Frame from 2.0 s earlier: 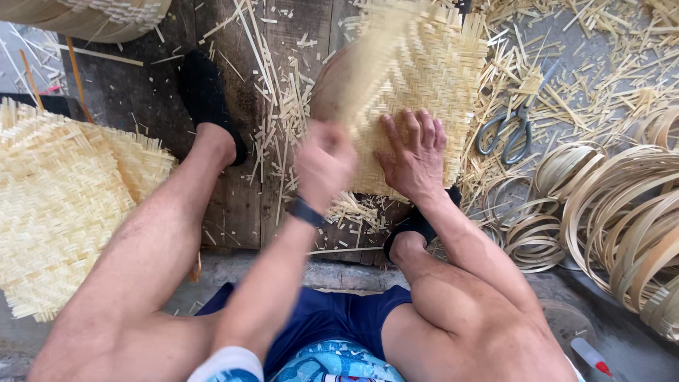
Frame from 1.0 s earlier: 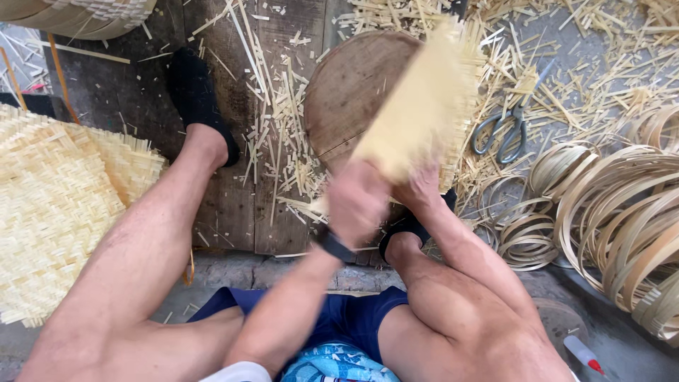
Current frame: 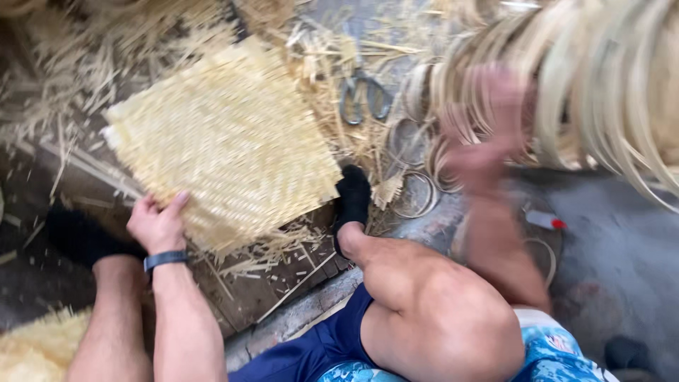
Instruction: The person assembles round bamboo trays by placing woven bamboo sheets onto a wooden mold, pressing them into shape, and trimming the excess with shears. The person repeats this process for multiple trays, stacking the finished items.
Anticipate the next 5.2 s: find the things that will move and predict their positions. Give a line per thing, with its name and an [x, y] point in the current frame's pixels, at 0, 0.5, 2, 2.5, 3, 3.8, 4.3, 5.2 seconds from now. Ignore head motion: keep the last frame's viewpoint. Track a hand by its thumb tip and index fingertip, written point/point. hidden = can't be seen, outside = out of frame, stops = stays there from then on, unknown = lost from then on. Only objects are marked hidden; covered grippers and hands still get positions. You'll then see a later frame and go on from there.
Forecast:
woven bamboo sheet: [225, 143] [242, 155] [242, 155] [242, 155] [242, 155] [242, 155] [242, 155] [258, 134]
bamboo hoop: hidden outside [218, 147] [233, 164] [247, 152] [251, 144] [249, 143] [264, 143]
left hand: [185, 197]/[162, 190] [175, 193]/[118, 200] [217, 236]/[186, 220] [108, 204]/[128, 209] [178, 195]/[167, 190] [188, 185]/[178, 186] [190, 178]/[184, 179] [206, 72]/[205, 60]
right hand: [441, 122]/[477, 85] outside [321, 104]/[294, 116] [314, 110]/[303, 123] [303, 124]/[304, 115] [316, 120]/[317, 113] [315, 119]/[317, 110] [267, 217]/[242, 180]

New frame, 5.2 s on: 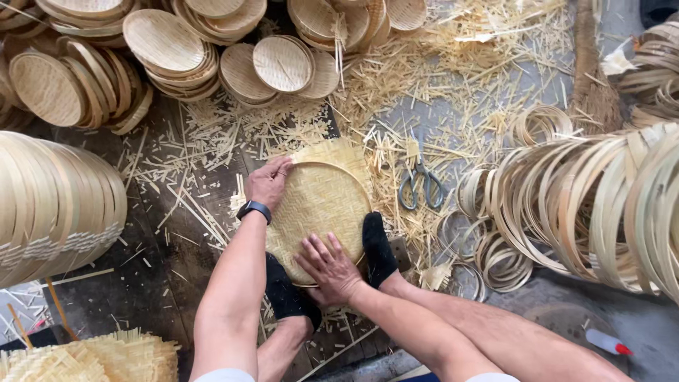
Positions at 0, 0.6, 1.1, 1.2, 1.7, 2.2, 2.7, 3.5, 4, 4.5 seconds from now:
woven bamboo sheet: [316, 215] [312, 219] [308, 228] [308, 232] [311, 239] [315, 247] [305, 231] [295, 221] [311, 249] [314, 255]
bamboo hoop: [318, 224] [312, 225] [309, 230] [309, 234] [312, 243] [320, 247] [307, 234] [299, 225] hidden hidden
left hand: [288, 165]/[288, 157] [294, 164]/[293, 163] [289, 166]/[282, 179] [288, 167]/[281, 180] [266, 172]/[264, 170] [244, 223]/[261, 247] [216, 243]/[222, 245] [200, 262]/[230, 255] [272, 257]/[248, 258] [303, 278]/[280, 252]
right hand: [309, 291]/[296, 252] [311, 165]/[310, 157] [334, 173]/[338, 181] [335, 171]/[338, 184] [282, 168]/[291, 160] [251, 208]/[284, 206] [422, 234]/[430, 219] [379, 198]/[363, 204] [346, 231]/[353, 209] [328, 255]/[322, 229]

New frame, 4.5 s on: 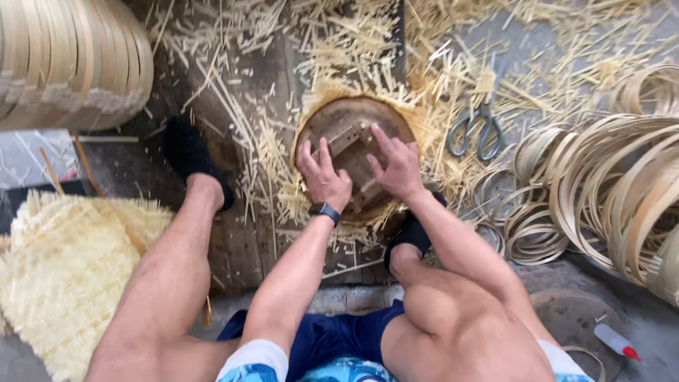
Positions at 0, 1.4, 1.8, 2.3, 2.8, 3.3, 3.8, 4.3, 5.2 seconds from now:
woven bamboo sheet: [356, 155] [349, 141] [347, 144] [347, 148] [343, 151] stops
round wooden mold: [356, 158] [348, 141] [347, 145] [347, 147] [344, 152] [346, 154] stops
metal shears: [481, 117] [431, 156] [433, 144] [425, 129] [415, 126] [403, 121] [399, 117] stops
left hand: [338, 174]/[321, 141] [377, 169]/[379, 131] [370, 178]/[384, 140] [356, 187]/[382, 156] [385, 170]/[353, 138] [372, 184]/[361, 140] [359, 197]/[362, 153] [337, 204]/[357, 169] [373, 193]/[378, 141]
right hand: [371, 158]/[375, 128] [432, 164]/[447, 167] [442, 147]/[452, 146] [436, 139]/[448, 131] [425, 142]/[440, 127] [420, 136]/[436, 118] [412, 131]/[430, 124] [417, 133]/[430, 126] [415, 138]/[432, 128]

